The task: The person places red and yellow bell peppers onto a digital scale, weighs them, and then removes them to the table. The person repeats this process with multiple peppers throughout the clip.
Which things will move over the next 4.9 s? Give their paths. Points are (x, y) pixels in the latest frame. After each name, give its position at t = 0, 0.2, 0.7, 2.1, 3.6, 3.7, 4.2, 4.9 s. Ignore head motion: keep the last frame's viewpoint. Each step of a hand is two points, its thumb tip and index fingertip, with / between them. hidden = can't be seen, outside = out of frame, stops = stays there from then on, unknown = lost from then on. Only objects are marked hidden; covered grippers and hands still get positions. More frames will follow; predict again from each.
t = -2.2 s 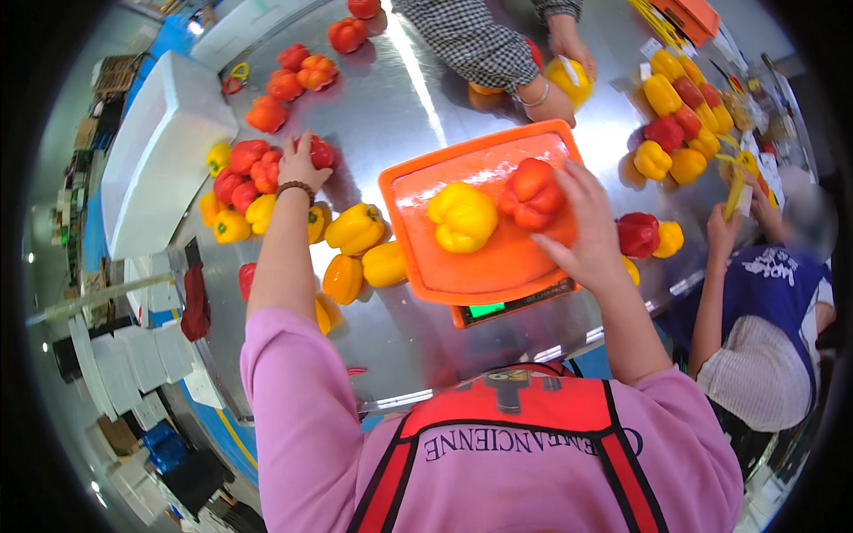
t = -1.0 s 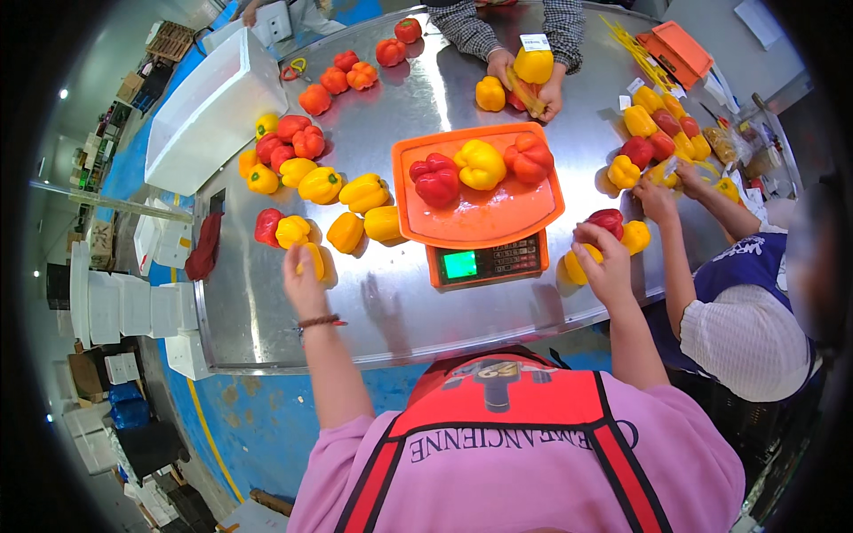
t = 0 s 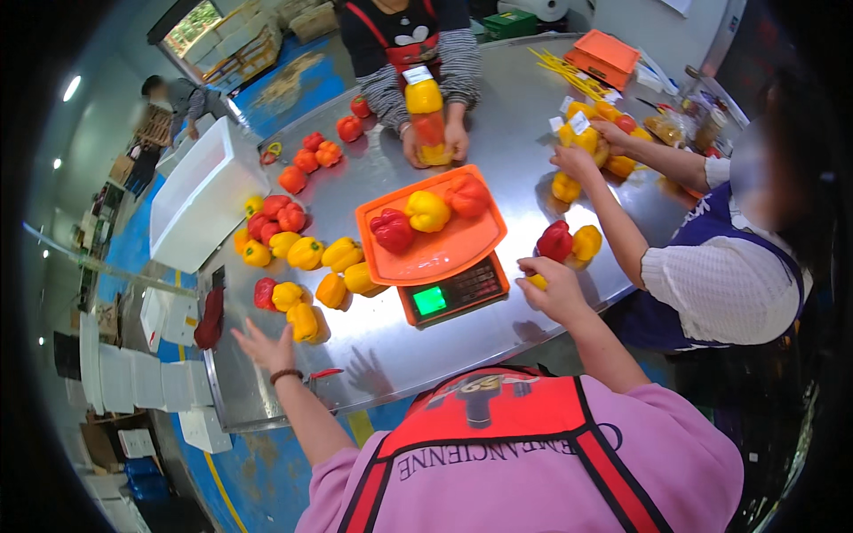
yellow bell pepper: (288, 296) (288, 296) (288, 296) (284, 293) (431, 269) (426, 267) (461, 259) (454, 235)
left hand: (279, 328)/(241, 318) (278, 314)/(254, 311) (280, 335)/(246, 329) (318, 292)/(297, 286) (409, 265)/(435, 251) (405, 265)/(432, 252) (431, 250)/(454, 242) (440, 395)/(446, 396)
right hand: (521, 282)/(523, 263) (523, 273)/(525, 254) (483, 218)/(481, 177) (475, 218)/(475, 173) (467, 288)/(465, 265) (472, 287)/(471, 268) (493, 267)/(496, 269) (568, 383)/(567, 377)

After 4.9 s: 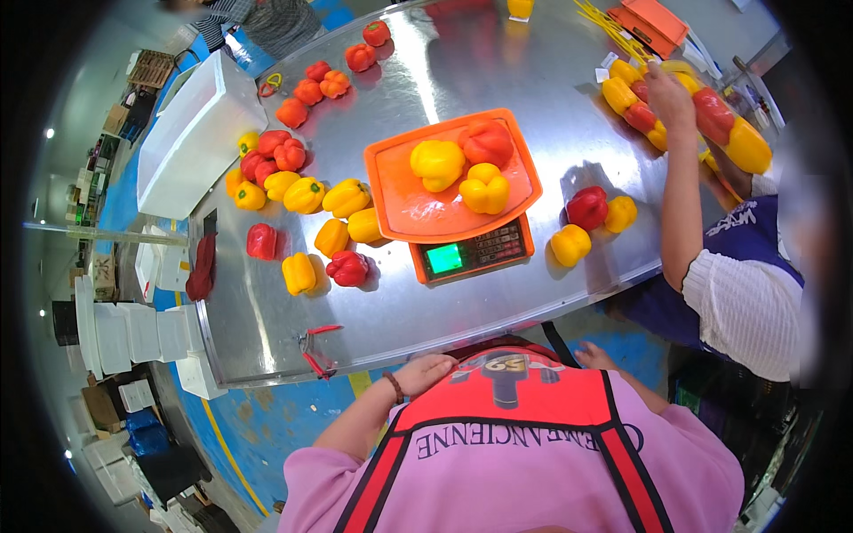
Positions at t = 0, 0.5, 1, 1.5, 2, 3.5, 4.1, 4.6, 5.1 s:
yellow bell pepper: (437, 164) (437, 164) (437, 164) (437, 164) (416, 134) (404, 152) (433, 148) (427, 159) (433, 162)
red bell pepper: (486, 144) (486, 144) (486, 144) (483, 138) (520, 111) (516, 83) stops
yellow bell pepper: (484, 189) (484, 189) (484, 189) (484, 189) (484, 189) (563, 116) (553, 105) stops
left hand: (447, 359)/(453, 358) (435, 373)/(438, 377) (402, 390)/(396, 388) (428, 206)/(398, 161) (389, 138)/(418, 129) (357, 132)/(415, 128) (422, 165)/(408, 136) (415, 170)/(410, 142) (427, 178)/(419, 146)
right hand: (575, 354)/(574, 347) (571, 360)/(576, 360) (552, 231)/(558, 210) (485, 155)/(478, 114) (552, 90)/(510, 94) (552, 109)/(566, 91) (450, 143)/(452, 130) (456, 149)/(449, 144) (447, 168)/(454, 142)

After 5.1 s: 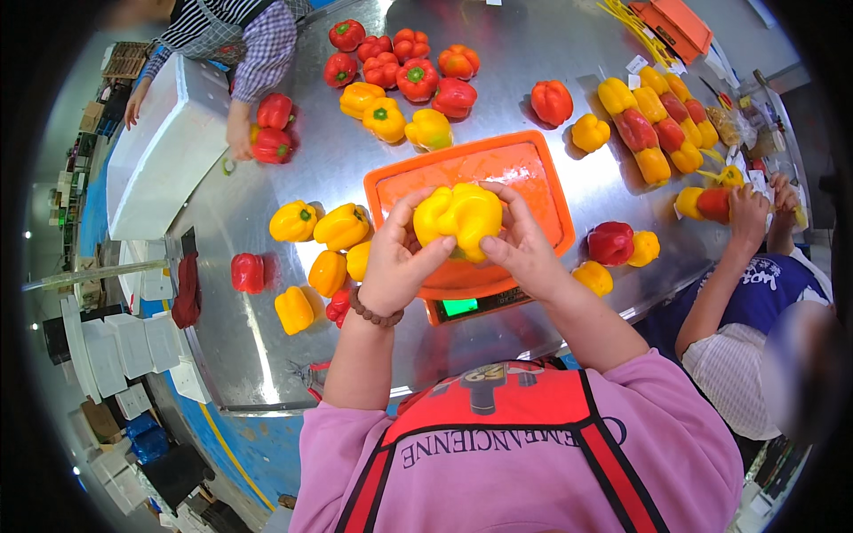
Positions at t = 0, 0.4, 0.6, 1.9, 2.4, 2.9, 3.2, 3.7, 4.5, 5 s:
yellow bell pepper: (458, 221) (434, 236) (411, 253) (343, 245) (340, 247) (321, 261) (287, 280) (290, 314) (398, 342) (408, 353)
red bell pepper: (550, 101) (550, 101) (550, 101) (508, 184) (480, 209) stops
yellow bell pepper: (590, 132) (590, 132) (590, 132) (590, 132) (590, 132) (591, 126) (530, 169) (522, 178) stops
yellow bell pepper: (384, 120) (384, 120) (384, 120) (384, 120) (384, 120) (384, 120) (384, 120) (388, 121) (477, 200) (439, 323)
left hand: (452, 242)/(437, 191) (424, 285)/(397, 207) (407, 283)/(389, 219) (318, 266)/(339, 234) (314, 270)/(333, 240) (300, 280)/(321, 253) (275, 302)/(289, 272) (280, 337)/(284, 311) (411, 360)/(377, 339) (446, 358)/(406, 282)
right hand: (482, 240)/(480, 186) (439, 285)/(434, 195) (435, 289)/(410, 209) (546, 158)/(490, 159) (487, 244)/(471, 180) (579, 128)/(597, 104) (532, 182)/(531, 131) (401, 121)/(402, 89) (533, 161)/(449, 175) (473, 301)/(435, 301)

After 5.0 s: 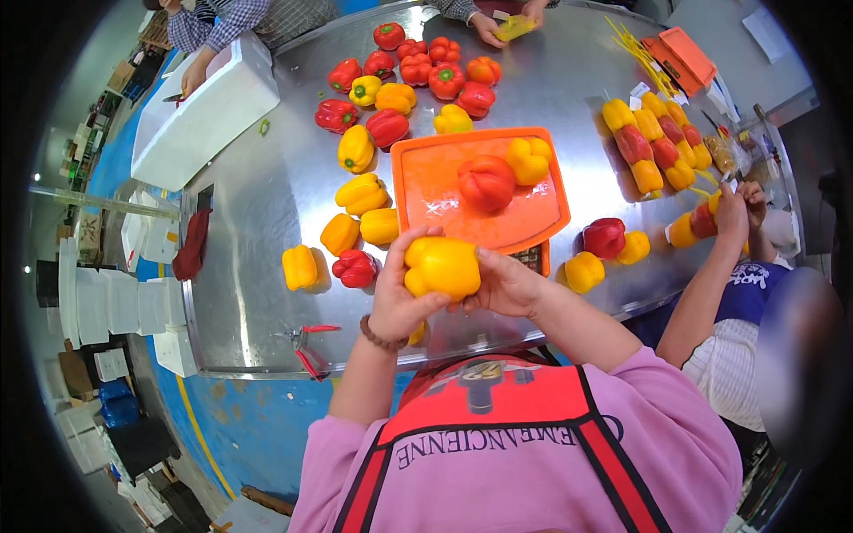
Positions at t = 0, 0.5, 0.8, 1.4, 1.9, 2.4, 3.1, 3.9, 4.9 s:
yellow bell pepper: (416, 332) (416, 332) (416, 332) (416, 332) (416, 332) (416, 332) (416, 332) (416, 332) (250, 304)
red bell pepper: (486, 183) (486, 183) (486, 183) (484, 180) (523, 113) (573, 90) (572, 56) stops
yellow bell pepper: (528, 160) (528, 160) (528, 160) (536, 145) (545, 131) (571, 122) (595, 115) stops
yellow bell pepper: (443, 268) (433, 201) (433, 201) (441, 201) (459, 131) (525, 96) (538, 107) stops
left hand: (447, 292)/(419, 222) (342, 189)/(327, 162) (231, 248)/(246, 221) (445, 223)/(431, 166) (473, 146)/(451, 105) (526, 111)/(514, 74) (463, 94)/(463, 87) (369, 323)/(353, 308) (263, 296)/(238, 303)
right hand: (476, 247)/(440, 254) (508, 312)/(497, 297) (506, 325)/(496, 307) (493, 205)/(494, 146) (517, 147)/(530, 100) (565, 102)/(586, 87) (536, 119)/(550, 94) (475, 285)/(468, 254) (630, 207)/(628, 189)

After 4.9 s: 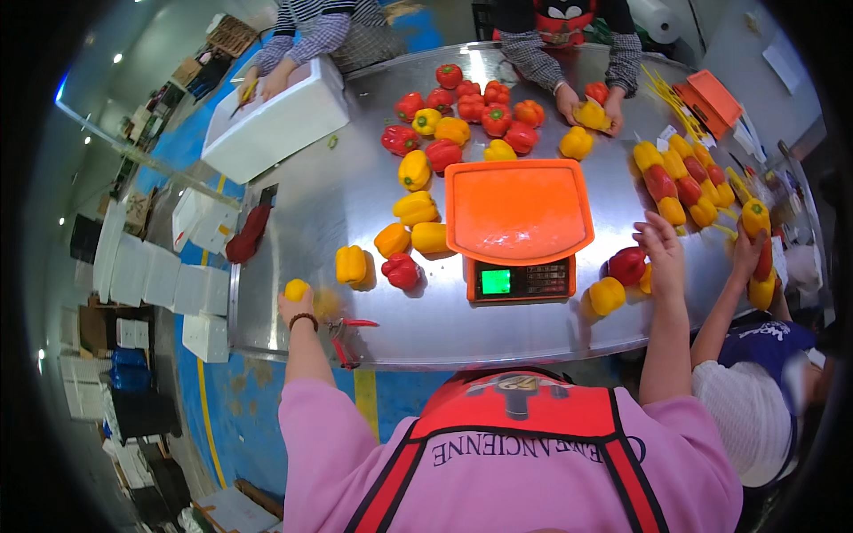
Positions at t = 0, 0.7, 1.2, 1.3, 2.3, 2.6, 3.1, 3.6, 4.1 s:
orange-red bell pepper: (496, 119) (498, 120) (455, 123) (437, 141) (525, 190) stops
orange-yellow bell pepper: (452, 131) (452, 131) (452, 131) (452, 131) (479, 143) (538, 158) (561, 182) stops
yellow bell pepper with green patch: (500, 152) (500, 152) (500, 152) (500, 152) (500, 152) (500, 152) (498, 155) (477, 139) (475, 207)
left hand: (310, 288)/(284, 291) (313, 224)/(304, 211) (426, 171)/(399, 143) (439, 166)/(407, 138) (478, 140)/(457, 125) (418, 153)/(404, 145) (443, 226)/(428, 190) (493, 228)/(483, 198) (398, 236)/(404, 230)
right hand: (646, 230)/(645, 215) (506, 127)/(510, 103) (457, 121)/(465, 112) (448, 130)/(451, 123) (483, 154)/(485, 127) (541, 173)/(539, 138) (510, 159)/(499, 135) (487, 162)/(476, 126) (528, 160)/(524, 119)

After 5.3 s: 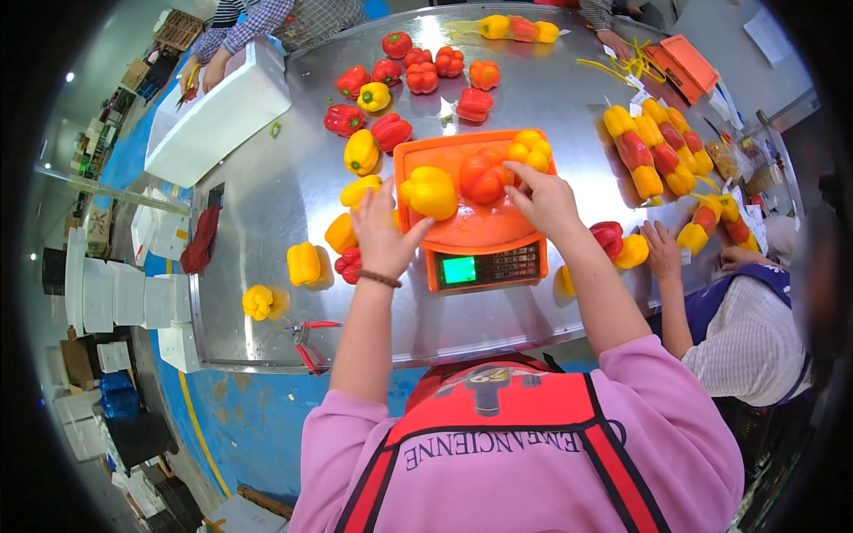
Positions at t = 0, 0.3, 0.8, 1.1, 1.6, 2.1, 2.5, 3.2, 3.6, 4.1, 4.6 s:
dark red bell pepper: (349, 265) (349, 265) (349, 265) (349, 265) (347, 263) (352, 251) (343, 235) (492, 173) stops
orange-red bell pepper: (485, 176) (485, 176) (485, 176) (485, 176) (485, 176) (485, 176) (477, 173) (512, 326) (465, 332) (402, 325) (410, 317)
orange-yellow bell pepper: (529, 151) (529, 151) (529, 151) (529, 151) (529, 151) (529, 151) (529, 151) (529, 151) (529, 151) (529, 151) (558, 148)
left hand: (421, 223)/(388, 183) (450, 210)/(414, 170) (231, 340)/(260, 289) (285, 306)/(250, 289) (351, 273)/(336, 259) (320, 266)/(352, 241) (334, 255)/(332, 223) (492, 171)/(469, 117) (275, 233)/(286, 239) (374, 256)/(345, 231) (427, 184)/(416, 157)
right hand: (513, 190)/(513, 172) (511, 181)/(511, 175) (406, 368)/(397, 355) (415, 370)/(399, 359) (439, 210)/(434, 167) (442, 205)/(431, 157) (478, 201)/(474, 145) (514, 353)/(509, 303) (473, 358)/(454, 316) (420, 334)/(401, 308) (570, 151)/(567, 136)

